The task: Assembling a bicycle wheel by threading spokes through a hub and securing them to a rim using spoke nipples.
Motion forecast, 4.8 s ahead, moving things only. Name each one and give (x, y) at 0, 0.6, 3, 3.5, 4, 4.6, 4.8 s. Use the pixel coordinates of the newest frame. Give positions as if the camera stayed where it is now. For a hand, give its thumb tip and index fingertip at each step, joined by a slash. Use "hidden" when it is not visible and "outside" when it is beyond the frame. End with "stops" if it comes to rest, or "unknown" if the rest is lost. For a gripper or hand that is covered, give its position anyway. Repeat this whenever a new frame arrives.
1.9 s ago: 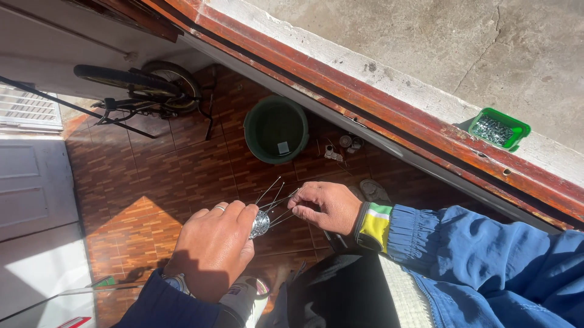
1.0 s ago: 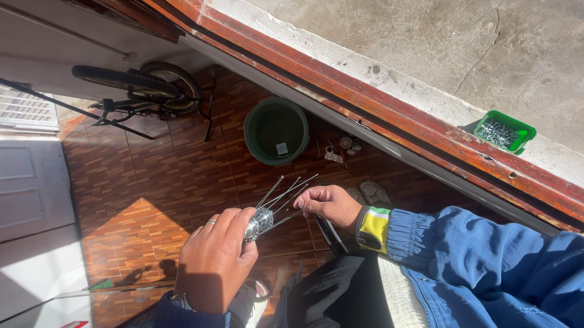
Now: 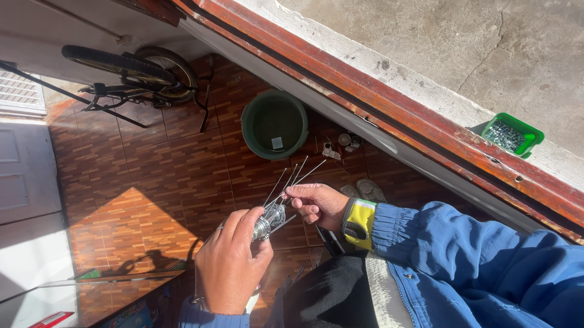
silver wheel hub with spokes: (268, 221) (259, 219) (344, 238) (339, 298) (334, 309) outside outside
black bicycle rim: (329, 241) (329, 241) hidden hidden (269, 248) outside (259, 314)
left hand: (259, 242)/(256, 209) (260, 240)/(244, 212) unknown
right hand: (291, 189)/(286, 197) (292, 172)/(292, 175) (345, 221)/(346, 216) (360, 285)/(367, 281) (358, 306)/(361, 304) (368, 327)/(370, 323) outside

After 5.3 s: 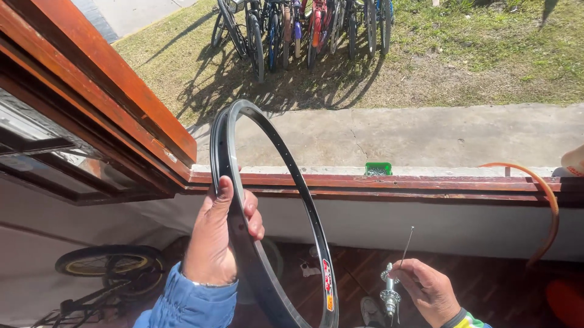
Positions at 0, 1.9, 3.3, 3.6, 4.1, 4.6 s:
silver wheel hub with spokes: (390, 292) (273, 234) (312, 258) (313, 258) (319, 263) (296, 237)
black bicycle rim: (274, 223) (284, 174) (285, 190) (289, 188) (292, 192) (283, 183)
left hand: (228, 189)/(242, 177) (304, 234)/(310, 215) (280, 227)/(287, 199) (280, 230)/(287, 201) (282, 235)/(288, 204) (277, 204)/(277, 178)
right hand: (395, 279)/(393, 271) (310, 199)/(299, 186) (302, 241)/(291, 231) (303, 241)/(295, 234) (311, 245)/(301, 237) (292, 224)/(286, 218)

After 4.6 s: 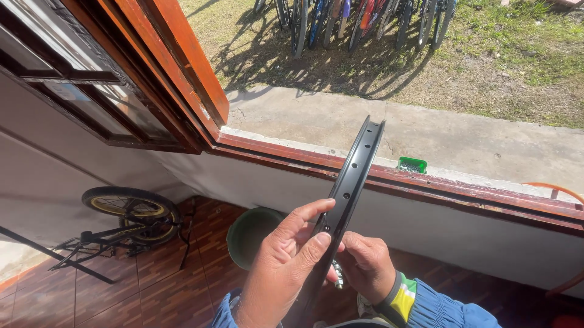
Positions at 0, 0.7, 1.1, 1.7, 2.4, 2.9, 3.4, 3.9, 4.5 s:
silver wheel hub with spokes: (337, 273) (325, 224) (333, 240) hidden hidden hidden (315, 144) hidden hidden
black bicycle rim: (341, 214) (313, 181) (324, 174) (322, 119) (312, 123) (311, 106) (304, 107) (304, 110) (296, 108)
small silver spoke nipple: hidden hidden hidden hidden hidden hidden hidden (325, 81) (313, 94)
left hand: (332, 242)/(332, 203) (296, 191)/(306, 194) (297, 208)/(306, 206) (345, 148)/(348, 148) (316, 152)/(322, 155) (312, 154)/(318, 150) (302, 154)/(309, 153) (313, 153)/(315, 143) (306, 144)/(309, 141)
right hand: (332, 254)/(328, 248) (315, 212)/(312, 201) (343, 235)/(340, 199) unknown

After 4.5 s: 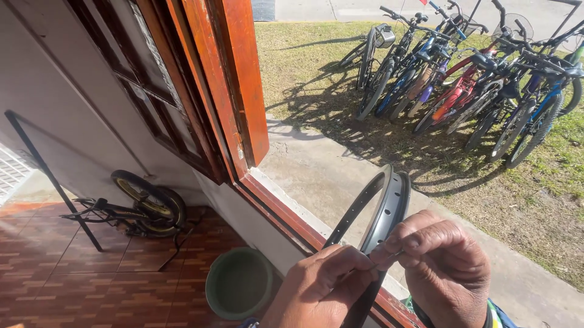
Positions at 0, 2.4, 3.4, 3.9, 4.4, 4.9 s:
black bicycle rim: (367, 239) (383, 279) (351, 264) (355, 260) stops
small silver spoke nipple: (394, 254) (435, 302) (379, 278) (380, 276) (375, 276) (368, 275)
left hand: (362, 281)/(367, 282) outside (344, 323)/(359, 306) (345, 311)/(356, 306) (348, 304)/(356, 299) (343, 301)/(352, 295)
right hand: (410, 255)/(412, 245) (433, 320)/(421, 285) (412, 294)/(370, 235) (398, 279)/(368, 259) (384, 276)/(358, 273) (361, 280)/(353, 281)

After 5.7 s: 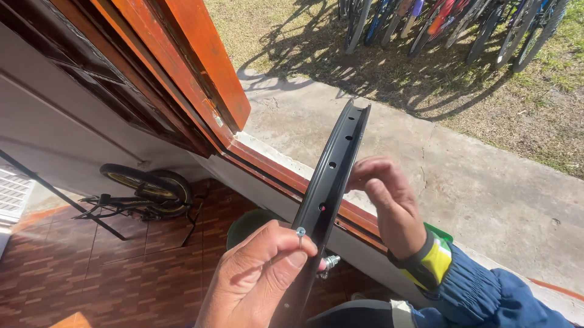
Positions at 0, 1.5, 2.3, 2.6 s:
silver wheel hub with spokes: (329, 264) (322, 281) (330, 293) (329, 297)
small silver spoke nipple: (300, 232) (278, 239) (309, 263) (306, 267)
left hand: (303, 258)/(314, 263) (293, 263)/(303, 261) (305, 276)/(317, 276) (305, 280)/(314, 280)
right hand: (362, 191)/(350, 177) (319, 255)/(313, 245) (319, 240)/(316, 241) (325, 247)/(324, 216)

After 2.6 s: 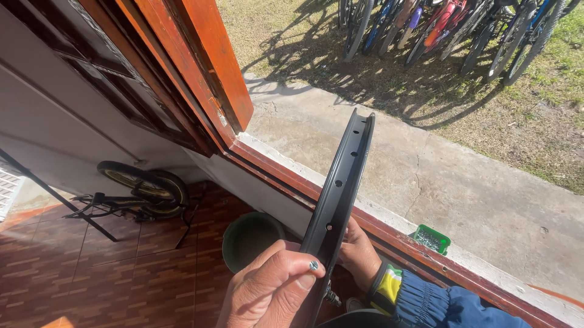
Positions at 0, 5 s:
silver wheel hub with spokes: (332, 296) (282, 324)
black bicycle rim: (335, 214) (315, 259)
right hand: (327, 246)/(326, 215) (320, 298)/(308, 295)

